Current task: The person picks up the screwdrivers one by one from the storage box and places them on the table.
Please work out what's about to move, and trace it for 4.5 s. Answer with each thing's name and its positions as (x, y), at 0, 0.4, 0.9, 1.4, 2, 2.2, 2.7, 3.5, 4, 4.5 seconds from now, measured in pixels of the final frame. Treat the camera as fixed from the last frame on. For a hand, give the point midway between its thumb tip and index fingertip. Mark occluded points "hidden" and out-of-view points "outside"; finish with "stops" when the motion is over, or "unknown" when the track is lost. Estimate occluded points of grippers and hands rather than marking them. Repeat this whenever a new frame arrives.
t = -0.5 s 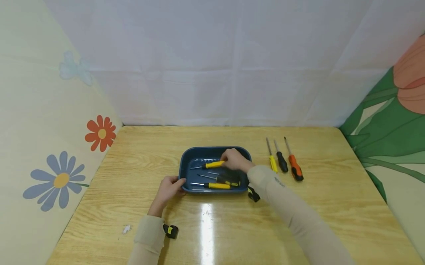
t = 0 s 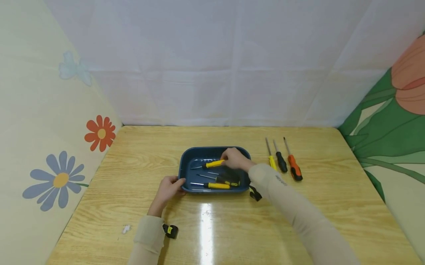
yellow screwdriver with black collar: (209, 165) (210, 164) (210, 163) (210, 162) (213, 161) (215, 161) (218, 162) (220, 163) (222, 163) (227, 162)
right hand: (222, 163) (224, 162) (224, 160) (225, 158) (229, 157) (230, 157) (234, 158) (237, 158) (241, 158) (246, 158)

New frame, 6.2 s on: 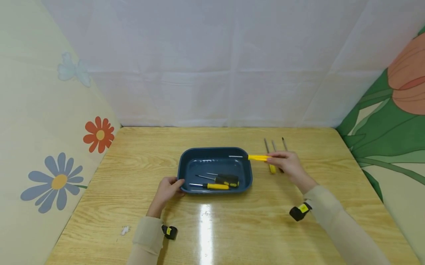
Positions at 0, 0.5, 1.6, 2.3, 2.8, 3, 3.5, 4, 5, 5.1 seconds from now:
yellow screwdriver with black collar: (250, 158) (256, 160) (275, 162) (289, 161) (294, 161) (296, 159) (300, 161) (306, 162) (306, 156) (304, 155)
right hand: (268, 157) (277, 159) (299, 164) (310, 167) (315, 168) (317, 168) (321, 170) (325, 171) (318, 163) (317, 163)

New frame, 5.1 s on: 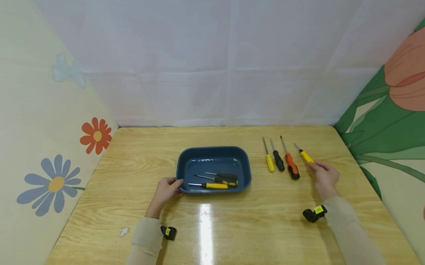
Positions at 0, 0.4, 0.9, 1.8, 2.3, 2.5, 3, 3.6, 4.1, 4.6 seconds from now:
right hand: (315, 161) (311, 163) (309, 165) (308, 165) (308, 165) (308, 165) (308, 165) (312, 163) (308, 158) (298, 160)

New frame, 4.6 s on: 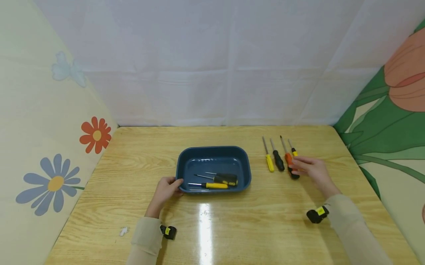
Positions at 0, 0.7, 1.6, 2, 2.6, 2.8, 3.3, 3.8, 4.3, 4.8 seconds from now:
right hand: (298, 160) (287, 164) (275, 165) (269, 165) (257, 165) (254, 165) (246, 166) (239, 168) (233, 168) (231, 169)

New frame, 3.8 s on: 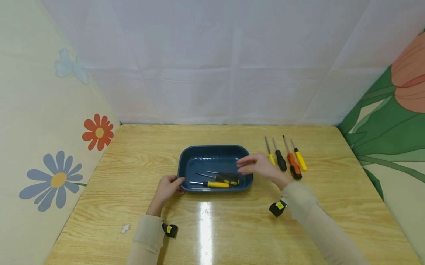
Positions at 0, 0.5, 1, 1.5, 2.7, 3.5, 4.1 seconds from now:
right hand: (240, 167) (234, 167) (232, 169) (232, 170) (235, 172) (234, 169) (235, 166)

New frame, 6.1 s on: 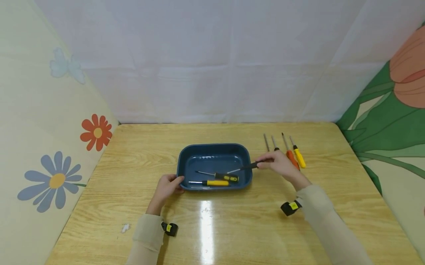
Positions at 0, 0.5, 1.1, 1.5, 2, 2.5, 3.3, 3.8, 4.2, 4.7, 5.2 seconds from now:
slim black screwdriver: (244, 168) (249, 170) (250, 173) (253, 174) (261, 173) (271, 174) (282, 178) (291, 176) (301, 174) (306, 167) (312, 159)
right hand: (260, 163) (265, 166) (267, 170) (268, 172) (278, 172) (288, 175) (300, 182) (309, 182) (315, 179) (324, 175) (327, 166)

